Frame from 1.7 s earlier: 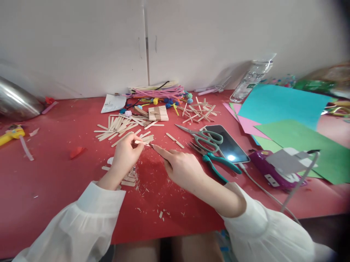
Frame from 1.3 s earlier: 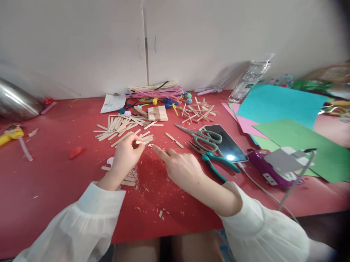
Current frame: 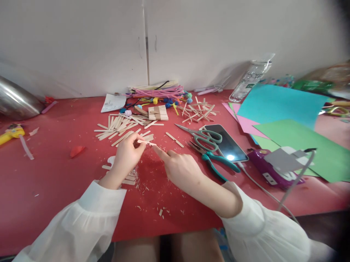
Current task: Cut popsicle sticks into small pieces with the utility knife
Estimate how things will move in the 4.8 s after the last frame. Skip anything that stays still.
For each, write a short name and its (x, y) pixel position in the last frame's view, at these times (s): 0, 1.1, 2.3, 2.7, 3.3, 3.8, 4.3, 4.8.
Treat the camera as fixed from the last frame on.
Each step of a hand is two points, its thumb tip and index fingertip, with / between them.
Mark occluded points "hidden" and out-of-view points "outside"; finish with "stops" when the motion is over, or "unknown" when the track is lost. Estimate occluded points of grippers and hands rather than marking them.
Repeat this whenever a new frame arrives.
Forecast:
green and gray utility knife: (162, 159) (161, 156) (174, 136) (172, 134) (175, 131) (161, 146) (159, 148) (159, 149)
wooden popsicle stick: (147, 143) (145, 142) (155, 143) (160, 148) (161, 145) (143, 132) stops
left hand: (146, 142)/(144, 144) (144, 142)/(142, 143) (157, 145)/(152, 147) (163, 154)/(163, 150) (161, 150)/(158, 155) (151, 138)/(145, 140) (150, 142)/(146, 141) (150, 141)/(147, 141)
right hand: (169, 163)/(155, 146) (168, 161)/(156, 145) (164, 139)/(170, 139) (164, 140)/(168, 141) (167, 137)/(169, 136) (162, 155)/(154, 137) stops

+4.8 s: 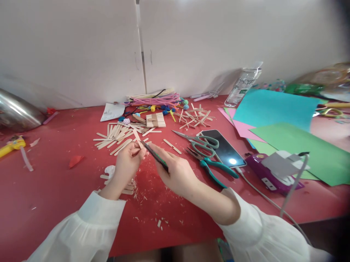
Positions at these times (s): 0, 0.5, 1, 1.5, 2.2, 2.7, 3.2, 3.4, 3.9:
green and gray utility knife: (156, 156) (156, 157) (156, 159) (157, 161) (157, 161) (156, 164) (156, 167) (157, 166) (159, 163)
wooden popsicle stick: (139, 141) (140, 142) (143, 147) (143, 150) stops
left hand: (147, 149)/(144, 149) (147, 153)/(147, 144) (142, 146)/(147, 145) stops
right hand: (160, 163)/(149, 145) (160, 163)/(148, 146) (162, 165)/(149, 148) (163, 166)/(149, 151) (163, 167)/(150, 151) (163, 170)/(150, 153) (165, 173)/(150, 154) (166, 173)/(150, 154) (165, 168)/(152, 152)

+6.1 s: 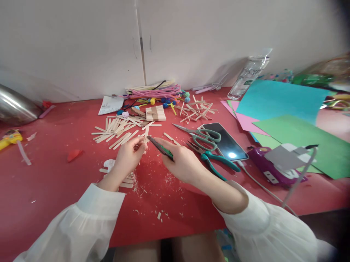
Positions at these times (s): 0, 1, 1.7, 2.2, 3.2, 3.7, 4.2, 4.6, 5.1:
green and gray utility knife: (162, 149) (160, 149) (160, 157) (160, 157) (160, 158) stops
wooden popsicle stick: (145, 138) (146, 137) (148, 142) (150, 146) stops
left hand: (147, 143)/(147, 140) (145, 142)/(144, 148) (145, 148)/(144, 152) (146, 149)/(144, 155) (146, 150)/(145, 153) stops
right hand: (166, 156)/(153, 138) (164, 158)/(150, 140) (166, 162)/(153, 147) (166, 162)/(155, 148) (165, 163)/(153, 148) stops

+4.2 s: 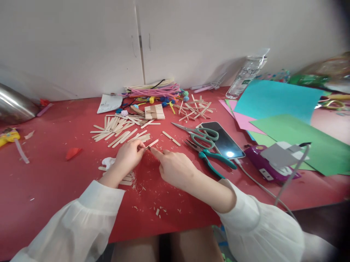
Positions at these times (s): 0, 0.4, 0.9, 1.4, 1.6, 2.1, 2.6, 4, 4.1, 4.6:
green and gray utility knife: (157, 159) (159, 158) (158, 158) (156, 159) (161, 150) (171, 127) (168, 134) (156, 145) stops
wooden popsicle stick: (150, 146) (150, 145) (150, 146) (150, 145) (150, 146) (146, 137) (150, 140) (137, 131) stops
left hand: (144, 148)/(144, 150) (144, 148)/(145, 151) (143, 148)/(145, 151) (144, 148)/(144, 151) (144, 148)/(144, 150) (142, 143)/(141, 147) (147, 143)/(145, 146) (139, 136)/(141, 141) (140, 137)/(142, 141) (141, 139)/(144, 142)
right hand: (163, 164)/(152, 148) (165, 163)/(153, 148) (164, 162)/(152, 148) (163, 163)/(152, 149) (160, 164)/(150, 150) (169, 138)/(166, 128) (157, 136)/(163, 137) (157, 153)/(148, 136) stops

